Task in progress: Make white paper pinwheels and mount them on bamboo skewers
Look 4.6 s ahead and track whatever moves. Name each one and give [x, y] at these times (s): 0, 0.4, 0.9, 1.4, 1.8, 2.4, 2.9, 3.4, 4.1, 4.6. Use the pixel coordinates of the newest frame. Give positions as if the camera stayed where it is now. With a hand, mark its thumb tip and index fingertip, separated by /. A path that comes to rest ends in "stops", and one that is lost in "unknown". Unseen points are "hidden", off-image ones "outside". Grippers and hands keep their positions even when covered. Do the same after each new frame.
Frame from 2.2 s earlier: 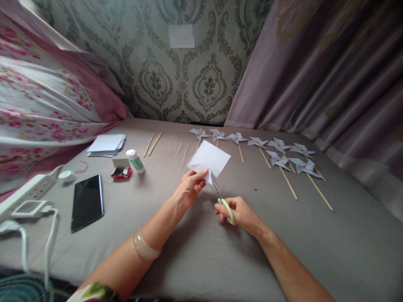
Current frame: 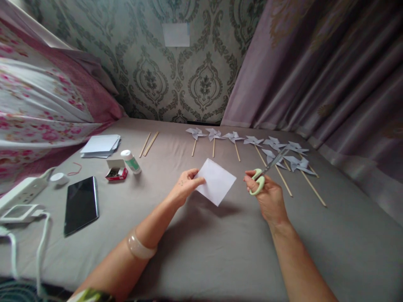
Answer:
white paper square: [215, 181] [218, 191] [216, 183] [225, 168] [217, 165] [204, 156] stops
green-handled scissors: [264, 172] [245, 179] [244, 180] [247, 182] [242, 180] [217, 200] [218, 198] stops
left hand: [207, 182]/[208, 178] [212, 188]/[211, 184] [208, 171]/[210, 174] [218, 179]/[217, 178] [214, 176]/[211, 175] [203, 168]/[199, 170] stops
right hand: [245, 178]/[245, 176] [233, 188]/[233, 188] [231, 188]/[233, 190] [235, 181]/[235, 187] [229, 182]/[229, 189] [209, 207]/[214, 220] [210, 206]/[216, 217] [210, 204]/[216, 217] stops

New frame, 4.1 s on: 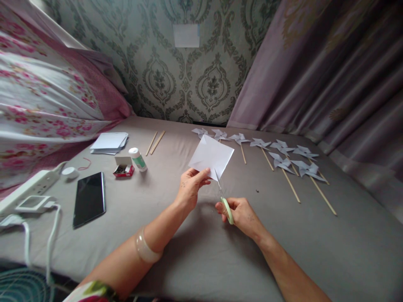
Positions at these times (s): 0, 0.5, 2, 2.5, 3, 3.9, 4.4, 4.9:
white paper square: [212, 157] [211, 157] [216, 160] [210, 160] [206, 173] [204, 176] stops
green-handled scissors: [223, 197] [222, 197] [224, 196] [226, 203] [247, 196] [222, 189] [232, 187] [246, 198]
left hand: [211, 170]/[207, 171] [211, 170]/[207, 172] [215, 173]/[213, 173] [209, 172]/[206, 174] [199, 174]/[196, 171] [229, 185]/[225, 191] [224, 182]/[220, 184] [163, 147]/[163, 150]
right hand: [214, 205]/[220, 216] [214, 203]/[221, 217] [214, 200]/[223, 215] [218, 213]/[229, 222] [241, 202]/[251, 210] [225, 203]/[222, 197] [235, 196]/[236, 196] [245, 202]/[252, 206]

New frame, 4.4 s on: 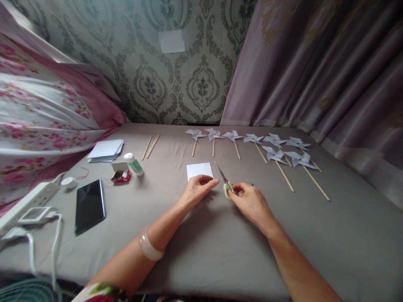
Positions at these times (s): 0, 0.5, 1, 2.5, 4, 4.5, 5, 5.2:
green-handled scissors: [226, 183] [240, 192] [238, 192] [235, 199] stops
green and white glue stick: [133, 164] [133, 164] [131, 165] [198, 144] [200, 165] stops
left hand: [217, 179]/[214, 181] [155, 151]/[156, 153] [143, 161]/[126, 160] [190, 169]/[191, 164] [194, 180]/[196, 179] stops
right hand: [229, 191]/[231, 191] [239, 196]/[247, 199] [233, 194]/[243, 195] [203, 144]/[207, 145] [201, 164]/[195, 152] stops

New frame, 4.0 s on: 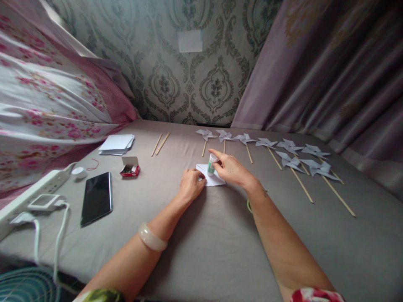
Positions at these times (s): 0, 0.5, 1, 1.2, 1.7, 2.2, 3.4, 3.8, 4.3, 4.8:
green and white glue stick: [212, 164] [212, 163] [212, 163] [212, 164] [213, 164] [211, 163] [211, 164] [210, 167] [257, 147] [226, 168]
left hand: [204, 180]/[205, 180] [204, 180]/[205, 180] [204, 180]/[205, 180] [204, 180]/[205, 180] [204, 180]/[206, 180] [204, 180]/[205, 180] [204, 180]/[205, 180] [203, 179]/[204, 178] [202, 178]/[205, 177] [222, 186]/[225, 172]
right hand: [214, 164]/[207, 151] [211, 163]/[208, 154] [211, 164]/[208, 156] [212, 164]/[206, 153] [212, 163]/[209, 154] [209, 161]/[210, 156] [211, 165]/[207, 153] [211, 167]/[205, 155] [273, 142]/[266, 149] [237, 169]/[232, 168]

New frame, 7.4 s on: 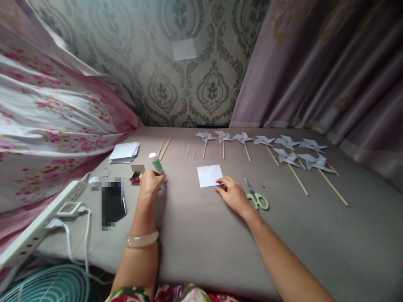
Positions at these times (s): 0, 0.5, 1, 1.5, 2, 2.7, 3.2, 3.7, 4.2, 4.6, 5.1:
right hand: [218, 187]/[215, 184] [213, 187]/[210, 187] [219, 189]/[217, 191] [215, 189]/[216, 192] [217, 186]/[216, 188] [217, 185]/[217, 184] stops

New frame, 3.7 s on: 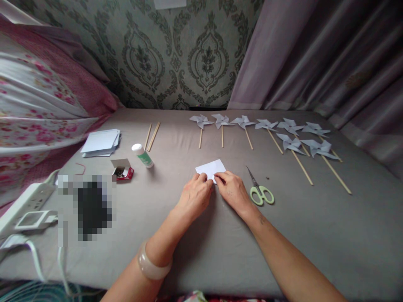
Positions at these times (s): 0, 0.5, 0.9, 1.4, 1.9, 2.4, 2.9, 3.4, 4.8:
white paper square: [211, 170] [211, 170] [211, 170] [210, 171] [210, 174] [213, 173] [214, 174] [220, 178] [222, 176]
left hand: [209, 188]/[212, 188] [208, 189]/[211, 188] [209, 189]/[211, 188] [207, 181]/[208, 182] [201, 175]/[202, 177] [201, 174]/[202, 177] [201, 175]/[201, 177] [207, 177]/[208, 178] [215, 189]/[216, 190]
right hand: [217, 178]/[212, 177] [217, 178]/[211, 178] [216, 178]/[212, 178] [221, 179]/[213, 177] [220, 176]/[213, 176] [222, 171]/[216, 170] [220, 162]/[214, 158] [235, 171]/[229, 170] [221, 194]/[221, 193]

